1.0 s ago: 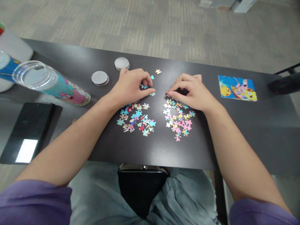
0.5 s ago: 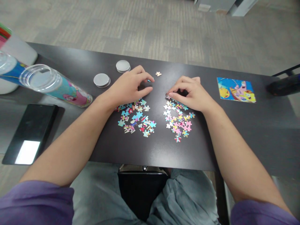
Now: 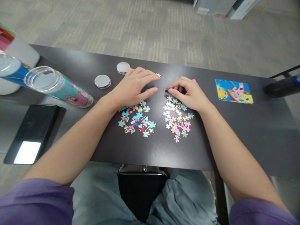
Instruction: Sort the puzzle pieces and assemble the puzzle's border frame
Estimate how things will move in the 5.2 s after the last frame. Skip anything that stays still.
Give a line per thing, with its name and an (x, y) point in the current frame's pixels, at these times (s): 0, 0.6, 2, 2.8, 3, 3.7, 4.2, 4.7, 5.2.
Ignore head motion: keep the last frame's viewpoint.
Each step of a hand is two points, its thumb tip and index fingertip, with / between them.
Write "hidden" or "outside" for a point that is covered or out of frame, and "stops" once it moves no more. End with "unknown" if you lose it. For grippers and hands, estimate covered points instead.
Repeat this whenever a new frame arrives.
pile of mostly teal puzzle pieces: (137, 119) (137, 119) (143, 118) (136, 110) (136, 110) (136, 109) (143, 93) (142, 95) (142, 95)
pile of mostly pink puzzle pieces: (178, 119) (178, 119) (175, 117) (174, 100) (178, 95) (188, 93) stops
cream puzzle piece: (159, 75) (150, 89) hidden hidden hidden hidden hidden hidden hidden
left hand: (156, 90)/(160, 82) (153, 86)/(152, 86) (151, 122)/(155, 96) (154, 121)/(150, 104) (153, 122)/(150, 106) (155, 117)/(139, 95) (158, 100)/(149, 82) (153, 111)/(151, 91) (151, 123)/(156, 116)
right hand: (166, 91)/(166, 91) (167, 90)/(166, 88) (165, 131)/(165, 99) (160, 107)/(158, 92) (167, 99)/(166, 86) (168, 121)/(172, 99) (171, 116)/(179, 97) (170, 111)/(179, 94) (162, 116)/(166, 98)

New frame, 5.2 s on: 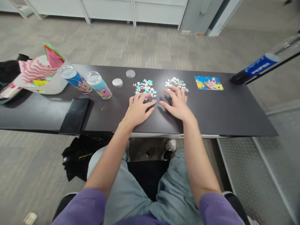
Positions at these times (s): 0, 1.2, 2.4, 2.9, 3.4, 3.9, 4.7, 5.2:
teal edge puzzle piece: hidden (157, 107) (155, 111) (155, 111) (155, 111) (155, 111) (148, 114) (142, 112)
multicolored corner puzzle piece: hidden (143, 103) (149, 107) (149, 106) (152, 105) (153, 102) stops
pink and white edge puzzle piece: hidden hidden hidden (145, 99) (144, 101) (146, 106) stops
left hand: (153, 108)/(156, 104) (141, 104)/(141, 103) (148, 109)/(151, 105) (140, 104)/(144, 100) (142, 106)/(144, 102) (144, 106)/(145, 106) (145, 111)/(144, 108) (145, 109)/(138, 108)
right hand: (159, 102)/(161, 91) (157, 110)/(157, 106) (159, 106)/(156, 104) (154, 105)/(147, 100) (154, 106)/(150, 105) (157, 111)/(157, 109) (152, 109)/(151, 108) (150, 109)/(144, 107)

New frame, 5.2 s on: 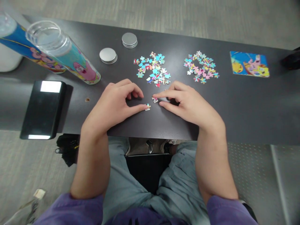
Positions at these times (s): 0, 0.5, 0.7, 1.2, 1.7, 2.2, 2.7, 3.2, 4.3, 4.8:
teal edge puzzle piece: (148, 107) (145, 103) (145, 103) (145, 103) (144, 99) stops
multicolored corner puzzle piece: (167, 93) (168, 94) (168, 95) (170, 99) (172, 99) stops
left hand: (152, 104)/(142, 100) (150, 101)/(150, 96) (153, 101)/(152, 97) (150, 107)/(151, 100) (145, 100)/(146, 98) (147, 100)/(152, 96) (140, 95)/(144, 94) (136, 93)/(140, 94) stops
right hand: (160, 103)/(150, 99) (170, 97)/(163, 94) (169, 98)/(165, 97) (170, 102)/(170, 100) (169, 96)/(167, 90) (163, 97)/(159, 81) (164, 64)/(164, 64) (153, 69)/(153, 70) (153, 74)/(155, 73) (151, 75)/(155, 72)

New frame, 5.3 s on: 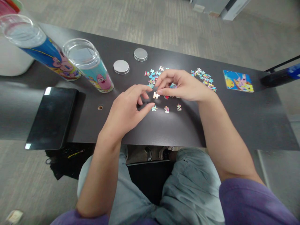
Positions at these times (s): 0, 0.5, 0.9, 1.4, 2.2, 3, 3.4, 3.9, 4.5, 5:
orange and cream edge puzzle piece: (156, 95) (154, 98) (153, 100) (156, 95) (153, 94) (152, 93) stops
left hand: (149, 105)/(152, 93) (154, 104)/(151, 100) (158, 102)/(148, 103) (160, 102)/(148, 98) (155, 107)/(159, 100) (155, 110)/(159, 99) (152, 110)/(154, 105) stops
right hand: (154, 96)/(156, 88) (153, 99)/(153, 90) (151, 104)/(152, 95) (153, 102)/(156, 92) (172, 72)/(173, 70) (167, 81)/(170, 79) (165, 84)/(167, 82) stops

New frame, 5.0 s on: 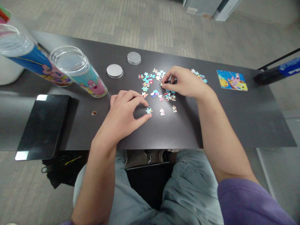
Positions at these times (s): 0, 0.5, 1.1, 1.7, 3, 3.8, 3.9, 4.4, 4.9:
pale yellow-green edge puzzle piece: (162, 84) (159, 86) (153, 106) (152, 107) (167, 111) (170, 113) stops
left hand: (147, 111)/(147, 108) (147, 109)/(147, 106) (154, 109)/(153, 105) (155, 110)/(147, 106) (166, 114)/(165, 111) (167, 112)/(166, 113) (166, 113)/(166, 113) (154, 110)/(150, 104) (149, 113)/(149, 110)
right hand: (160, 88)/(162, 85) (155, 92)/(159, 85) (151, 108)/(148, 96) (150, 108)/(146, 97) (176, 115)/(175, 111) (172, 118)/(168, 111) (172, 117)/(170, 112) (174, 113)/(169, 114) (172, 115)/(166, 115)

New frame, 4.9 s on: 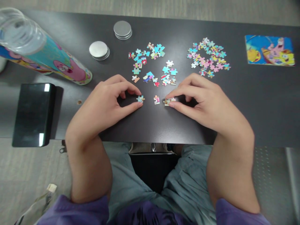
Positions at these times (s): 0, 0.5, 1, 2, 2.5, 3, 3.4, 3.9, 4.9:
teal edge puzzle piece: (141, 99) (151, 104) (155, 102) (152, 101) (152, 102) (152, 102) (152, 101) (153, 101) (154, 104)
pink and white edge puzzle piece: (157, 99) (154, 90) stops
white patterned edge puzzle piece: (173, 81) (173, 81) (173, 81) (173, 82) (173, 88) (172, 91) (171, 91) (171, 94) (159, 103)
left hand: (141, 101)/(142, 98) (147, 106)/(150, 104) (153, 105)/(153, 103) (151, 102)/(155, 99) (152, 103)/(151, 103) (150, 102)/(151, 102) (151, 102)/(152, 102) (151, 102)/(152, 101) (155, 105)/(155, 103)
right hand: (169, 103)/(162, 104) (162, 107)/(157, 97) (172, 107)/(167, 104) (177, 91)/(168, 86) (176, 90)/(173, 92) (170, 96)/(172, 94) (172, 96)/(169, 91) (171, 97)/(174, 94) (163, 102)/(163, 105)

